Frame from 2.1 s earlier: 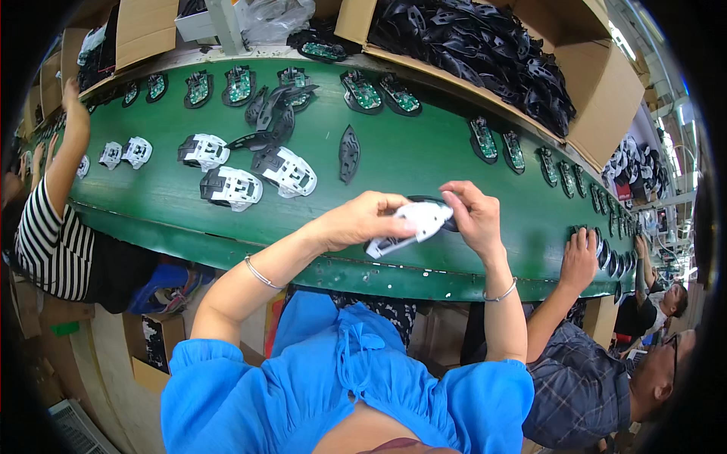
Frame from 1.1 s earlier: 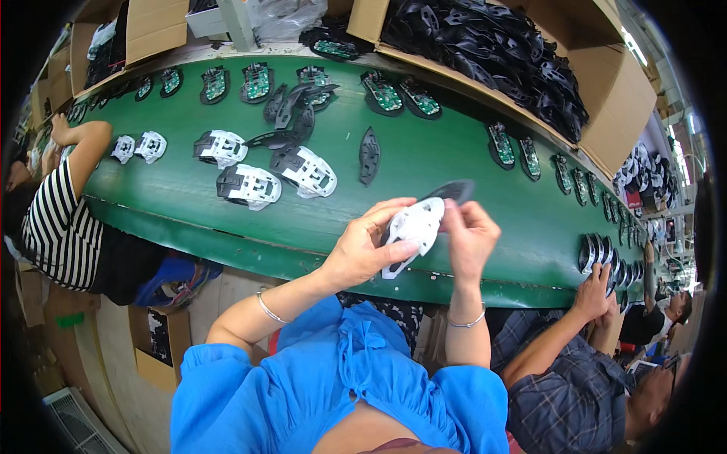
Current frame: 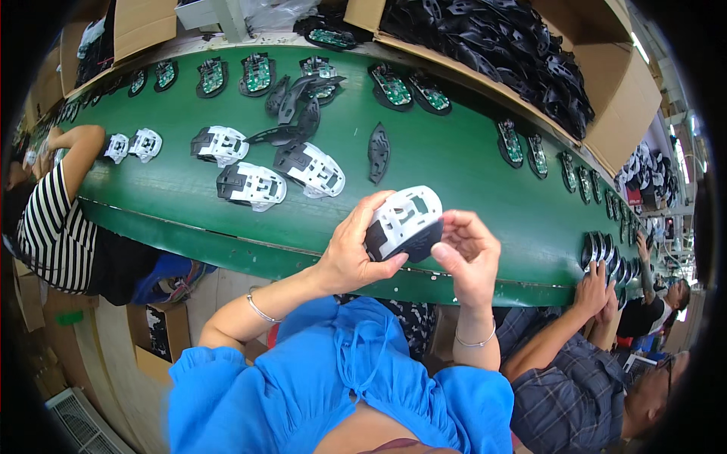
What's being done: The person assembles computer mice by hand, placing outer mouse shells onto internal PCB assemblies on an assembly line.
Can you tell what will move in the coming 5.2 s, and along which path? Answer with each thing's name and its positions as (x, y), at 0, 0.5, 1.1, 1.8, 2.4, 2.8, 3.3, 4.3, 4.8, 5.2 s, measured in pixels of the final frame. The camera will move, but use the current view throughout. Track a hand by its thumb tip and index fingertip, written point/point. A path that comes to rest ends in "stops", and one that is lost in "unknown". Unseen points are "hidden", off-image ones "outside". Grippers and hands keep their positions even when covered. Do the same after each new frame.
white and black mouse shell: (403, 219) (405, 216) (439, 209) (532, 222) (586, 217) (586, 217) (586, 217) hidden hidden hidden
white and black mouse shell: (310, 169) (310, 169) (310, 169) (310, 169) (401, 160) (404, 177) (429, 197) (417, 203) (401, 195) (418, 199)
black mouse side panel: (420, 243) (399, 246) (410, 224) (494, 204) (549, 207) hidden hidden hidden hidden hidden
black mouse side panel: (378, 152) (378, 152) (378, 152) (378, 152) (443, 151) (485, 179) (447, 199) (426, 225) (408, 215) (420, 214)
left hand: (402, 256)/(388, 191) (395, 261)/(392, 203) (390, 242)/(396, 203) (408, 239)/(435, 207) (384, 186)/(382, 145) (404, 173)/(401, 164) (413, 153)/(438, 172) (423, 232)/(408, 177) (408, 226)/(403, 177) (399, 224)/(395, 184)
right hand: (435, 235)/(440, 226) (404, 244)/(412, 237) (417, 229)/(419, 194) (492, 221)/(515, 201) (428, 168)/(441, 161) (484, 181)/(481, 181) (450, 201)/(452, 200) (433, 224)/(437, 201) (416, 212)/(424, 208) (420, 220)/(434, 175)

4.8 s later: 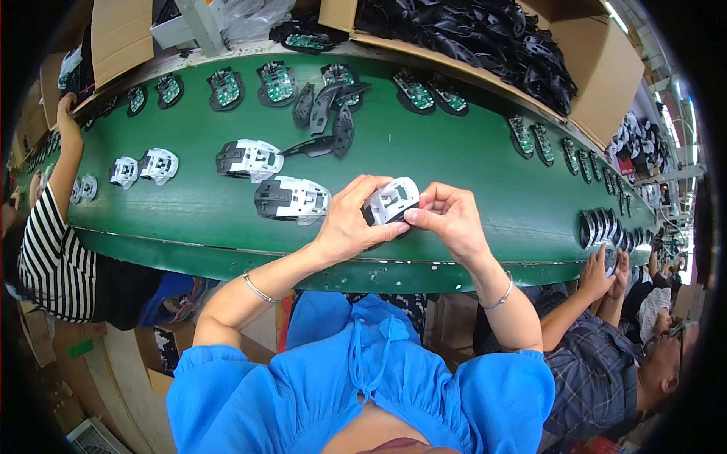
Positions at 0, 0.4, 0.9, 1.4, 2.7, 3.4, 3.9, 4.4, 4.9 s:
white and black mouse shell: (391, 201) (408, 201) (406, 198) (523, 185) (535, 190) (535, 190) (535, 190) (535, 190) hidden
white and black mouse shell: (292, 199) (292, 199) (292, 199) (292, 199) (369, 209) (364, 235) (365, 210) (389, 226) (394, 216)
black mouse side panel: (400, 219) (412, 214) (402, 212) (514, 186) (526, 192) (526, 192) (526, 192) hidden hidden
black mouse side panel: (343, 132) (343, 132) (343, 132) (343, 132) (386, 191) (387, 242) (372, 229) (391, 238) (390, 229)
left hand: (401, 230)/(391, 181) (392, 228)/(385, 187) (385, 223)/(391, 191) (322, 230)/(339, 179) (362, 169)/(393, 170) (382, 241)/(362, 186) (375, 240)/(375, 188) (374, 248)/(371, 200) (362, 231)/(359, 204)
right hand: (407, 216)/(415, 211) (412, 222)/(422, 175) (410, 222)/(413, 186) (519, 195)/(543, 180) (398, 188)/(402, 192) (403, 241)/(405, 214) (386, 231)/(386, 223) (409, 223)/(412, 204) (395, 231)/(392, 192)

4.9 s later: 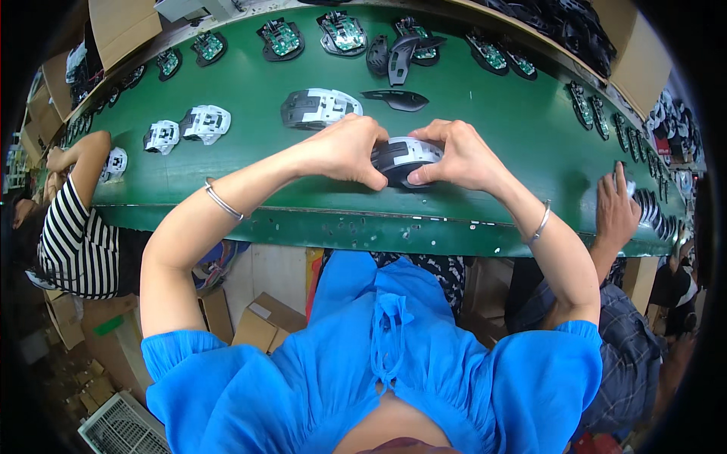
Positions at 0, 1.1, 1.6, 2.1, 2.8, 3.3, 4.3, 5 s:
white and black mouse shell: (407, 154) (585, 132) stops
white and black mouse shell: (321, 109) (341, 108) (369, 118) (380, 123) (382, 130) (402, 159) (402, 163) (427, 151)
black mouse side panel: (403, 174) (578, 136) (578, 136) (578, 136) (578, 136) (578, 136) (578, 136) hidden
black mouse side panel: (398, 100) (414, 103) (396, 131) (408, 133) (404, 146) (426, 187) (410, 190) (428, 168)
left hand: (377, 183)/(375, 153) (330, 129)/(326, 90) (366, 86)/(388, 92) (408, 155)/(377, 101) (357, 119)/(381, 109) (416, 207)/(386, 129) (415, 211)/(406, 145) (403, 198)/(402, 153)
right hand: (417, 183)/(414, 140) (432, 102)/(431, 87) (410, 108)/(384, 76) (409, 150)/(428, 154) (410, 154)/(425, 165) (453, 212)/(448, 164) (424, 193)/(416, 142) (437, 175)/(428, 134)

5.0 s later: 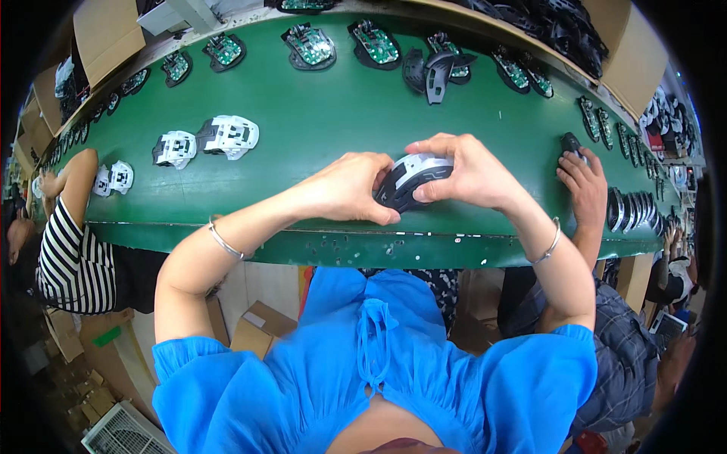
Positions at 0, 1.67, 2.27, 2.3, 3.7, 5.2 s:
white and black mouse shell: (412, 175) (575, 185) stops
white and black mouse shell: (228, 136) (329, 158) (362, 153) (360, 154) (393, 176) (542, 157)
white and black mouse shell: (175, 149) (175, 149) (175, 149) (175, 149) (175, 149) (300, 143)
black mouse side panel: (413, 191) (566, 190) (566, 190) (566, 190) (566, 190) hidden
black mouse side panel: (437, 76) (460, 89) (358, 184) (356, 179) (392, 200) hidden
black mouse side panel: (415, 70) (415, 70) (415, 70) (415, 70) (415, 70) (488, 90)
left hand: (390, 219)/(388, 171) (324, 177)/(318, 142) (343, 148)/(366, 137) (349, 153)/(362, 139) (369, 220)/(368, 171) (302, 137)/(324, 121)
right hand: (422, 196)/(414, 152) (462, 95)/(467, 101) (372, 188)/(387, 192) (372, 189)/(387, 192) (402, 204)/(401, 156) (488, 95)/(491, 88)

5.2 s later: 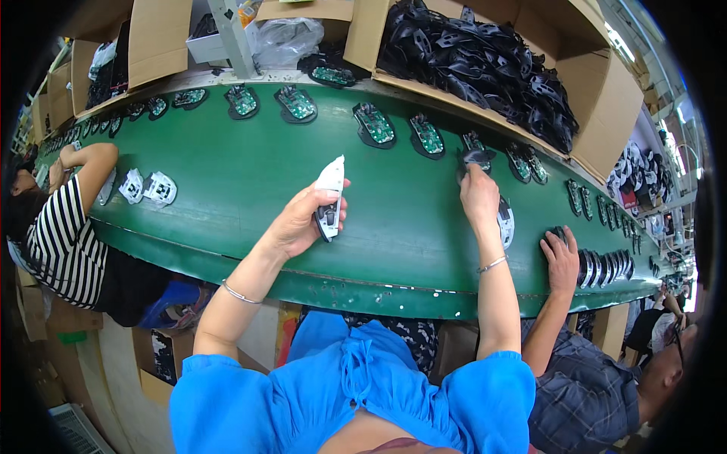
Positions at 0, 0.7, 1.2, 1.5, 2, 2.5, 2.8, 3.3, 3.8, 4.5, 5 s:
white and black mouse shell: (329, 199) (379, 207) (384, 211) (382, 218) (381, 235) (372, 230) (377, 239) (374, 233) (365, 226) (500, 217) (532, 218)
white and black mouse shell: (160, 188) (160, 188) (160, 188) (160, 188) (160, 188) (160, 188) (160, 188) (160, 188) (160, 188) (160, 188) (268, 169)
black mouse side panel: (463, 171) (403, 222) (394, 230) (394, 233) (387, 248) (376, 241) (383, 254) (364, 245) (359, 236) (491, 220) (521, 220)
left hand: (335, 194)/(347, 186) (402, 233)/(383, 192) (380, 213)/(381, 194) (392, 232)/(377, 199) (388, 257)/(384, 207) (378, 250)/(376, 208) (369, 271)/(371, 222) (343, 254)/(354, 216) (336, 249)/(347, 226) (182, 197)/(197, 163) (260, 189)/(259, 152)
right hand: (464, 175)/(467, 169) (423, 215)/(435, 209) (401, 229)/(414, 238) (394, 240)/(407, 249) (395, 250)/(399, 239) (383, 234)/(387, 233) (400, 241)/(409, 225) (375, 249)/(377, 212) (368, 244)/(370, 223) (494, 228)/(519, 221) (463, 172)/(471, 154)

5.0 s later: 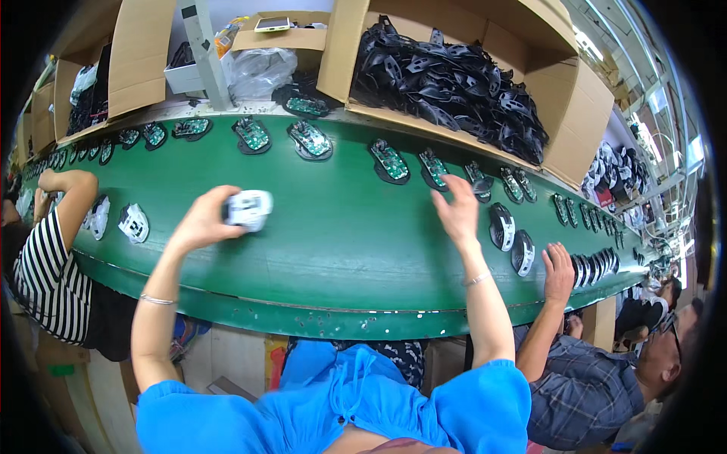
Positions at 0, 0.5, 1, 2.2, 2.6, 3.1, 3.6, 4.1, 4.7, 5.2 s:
white and black mouse shell: (248, 210) (350, 227) (348, 238) (354, 260) (357, 259) (355, 252) (359, 262) (366, 257) (399, 270) (492, 235)
black mouse side panel: (482, 185) (476, 185) (479, 189) (366, 274) (371, 272) (361, 268) (357, 277) (364, 271) (393, 281) (485, 239)
left hand: (240, 230)/(237, 192) (356, 250)/(354, 215) (356, 255)/(354, 220) (351, 249)/(362, 249) (372, 277)/(351, 240) (364, 275)/(355, 237) (342, 298)/(342, 264) (345, 287)/(347, 260) (324, 279)/(325, 245) (143, 260)/(147, 225)
right hand: (436, 194)/(442, 177) (485, 191)/(484, 179) (490, 190)/(488, 185) (375, 274)/(387, 277) (377, 286)/(386, 277) (367, 262)/(374, 256) (368, 274)/(364, 242) (374, 272)/(369, 243) (409, 285)/(412, 252) (484, 246)/(505, 237)

